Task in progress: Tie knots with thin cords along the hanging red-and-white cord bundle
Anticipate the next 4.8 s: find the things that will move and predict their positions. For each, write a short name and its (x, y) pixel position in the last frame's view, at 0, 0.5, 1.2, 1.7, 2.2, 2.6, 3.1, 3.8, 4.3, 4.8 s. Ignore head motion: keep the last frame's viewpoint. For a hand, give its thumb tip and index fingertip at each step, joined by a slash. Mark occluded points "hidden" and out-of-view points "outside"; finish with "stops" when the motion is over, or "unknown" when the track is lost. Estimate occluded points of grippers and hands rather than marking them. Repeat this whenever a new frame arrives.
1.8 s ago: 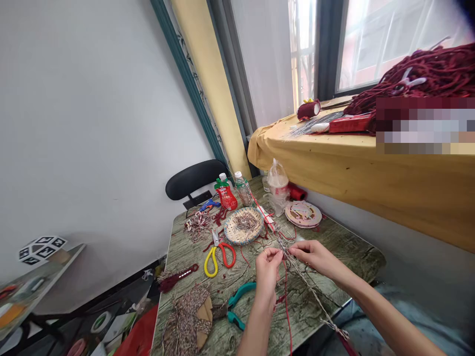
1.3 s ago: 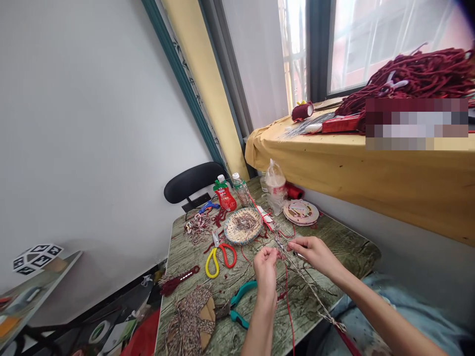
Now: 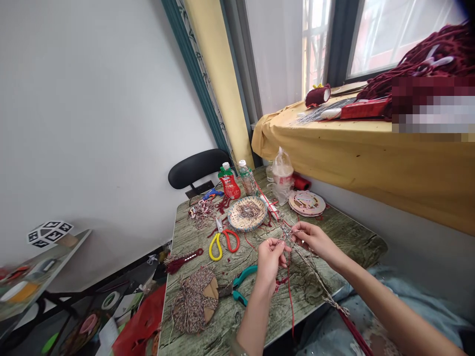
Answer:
left hand: (287, 240)/(285, 245) (283, 236)/(285, 244) (280, 226)/(282, 228) (293, 230)/(293, 235) (291, 230)/(291, 233) (299, 234)/(301, 236) (299, 233)/(300, 238) (290, 235)/(293, 240) (285, 241)/(294, 249) (283, 240)/(290, 249)
right hand: (292, 231)/(293, 234) (294, 229)/(296, 233) (306, 244)/(293, 235) (304, 230)/(302, 239) (293, 245)/(288, 249) (300, 246)/(296, 255) (302, 248)/(297, 258) (289, 232)/(282, 235) (290, 231)/(289, 236) (289, 233)/(293, 244)

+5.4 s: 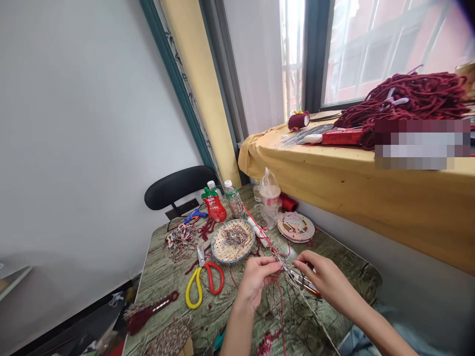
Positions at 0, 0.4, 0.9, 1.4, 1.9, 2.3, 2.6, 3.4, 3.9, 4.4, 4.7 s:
left hand: (282, 264)/(282, 265) (282, 262)/(280, 261) (283, 258)/(280, 260) (281, 257)/(279, 257) (282, 257)/(277, 258) (282, 257)/(277, 259) (281, 256)/(278, 260) (284, 259)/(280, 258) (282, 260)/(282, 256) (283, 261)/(278, 258) (283, 259)/(279, 259)
right hand: (295, 262)/(298, 270) (285, 278)/(288, 284) (281, 266)/(286, 277) (285, 262)/(290, 276) (289, 260)/(293, 272) (286, 267)/(288, 275) (289, 267)/(289, 274) (286, 263)/(287, 271) (289, 267)/(287, 269) (286, 266)/(289, 275) (289, 269)/(290, 276)

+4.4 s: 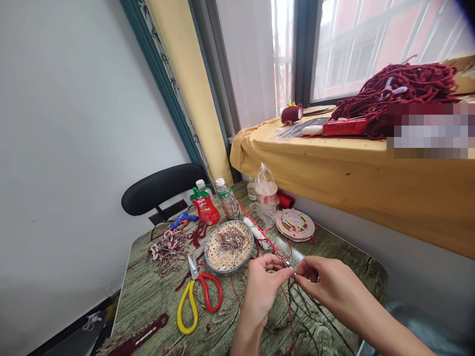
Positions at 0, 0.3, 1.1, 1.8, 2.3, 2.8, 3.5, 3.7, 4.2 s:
red-and-white cord bundle: (292, 271) (293, 272) (293, 271) (297, 273) (294, 273) (301, 272) stops
left hand: (295, 270)/(288, 266) (295, 267)/(289, 267) (294, 269)/(290, 265) (295, 281)/(298, 276) (294, 280)/(299, 279) (298, 279)/(302, 272) (302, 276)/(295, 269) (300, 277)/(294, 267) (296, 276)/(291, 264)
right hand: (298, 274)/(302, 284) (302, 278)/(303, 285) (300, 276)/(293, 270) (309, 285)/(296, 276) (307, 284)/(296, 277) (311, 278)/(304, 273) (309, 274)/(301, 260) (309, 275)/(299, 266) (305, 273)/(294, 268)

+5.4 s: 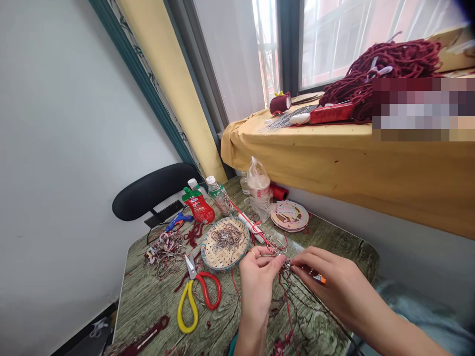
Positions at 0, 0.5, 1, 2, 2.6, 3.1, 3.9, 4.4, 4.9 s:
left hand: (284, 254)/(274, 253) (283, 253)/(275, 254) (281, 254)/(274, 252) (288, 262)/(280, 249) (289, 269)/(275, 244) (281, 265)/(271, 241) (285, 260)/(271, 243) (285, 259)/(272, 243) (285, 259)/(271, 249)
right hand: (298, 267)/(293, 271) (299, 264)/(300, 273) (300, 260)/(296, 260) (297, 256)/(295, 264) (296, 272)/(291, 276) (293, 272)/(282, 271) (300, 266)/(298, 273) (303, 260)/(314, 275) (297, 268)/(290, 252)

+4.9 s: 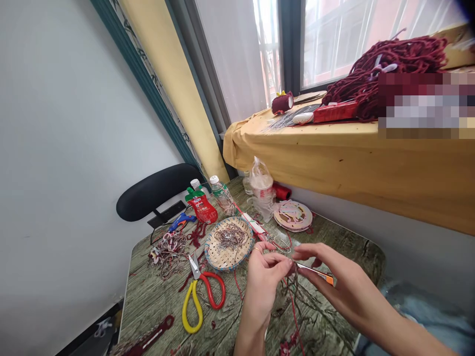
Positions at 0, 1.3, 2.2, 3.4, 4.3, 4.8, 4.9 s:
red-and-white cord bundle: (292, 262) (288, 268) (285, 271) (287, 266) (291, 263) (296, 266) (295, 266)
left hand: (291, 259)/(276, 249) (292, 272)/(280, 255) (285, 277)/(280, 255) (282, 259)/(276, 254) (293, 270)/(298, 270) (294, 272)/(296, 267) (296, 271)/(300, 271)
right hand: (303, 268)/(295, 252) (297, 272)/(293, 253) (294, 268)/(296, 262) (300, 277)/(298, 279) (299, 264)/(298, 273) (297, 262)/(300, 270) (298, 264)/(300, 270)

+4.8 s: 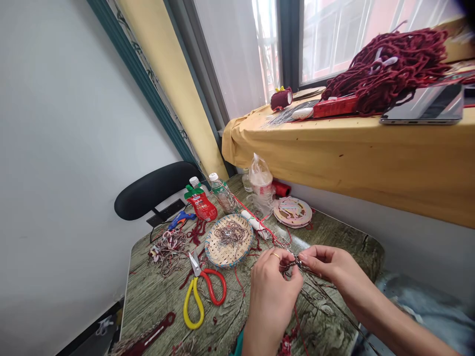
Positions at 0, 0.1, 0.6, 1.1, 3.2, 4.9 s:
red-and-white cord bundle: (297, 261) (297, 260) (294, 257) (294, 265) (293, 260) (286, 262)
left hand: (295, 266)/(298, 261) (297, 265)/(301, 265) (291, 258)/(294, 260) (290, 280)/(294, 275) unknown

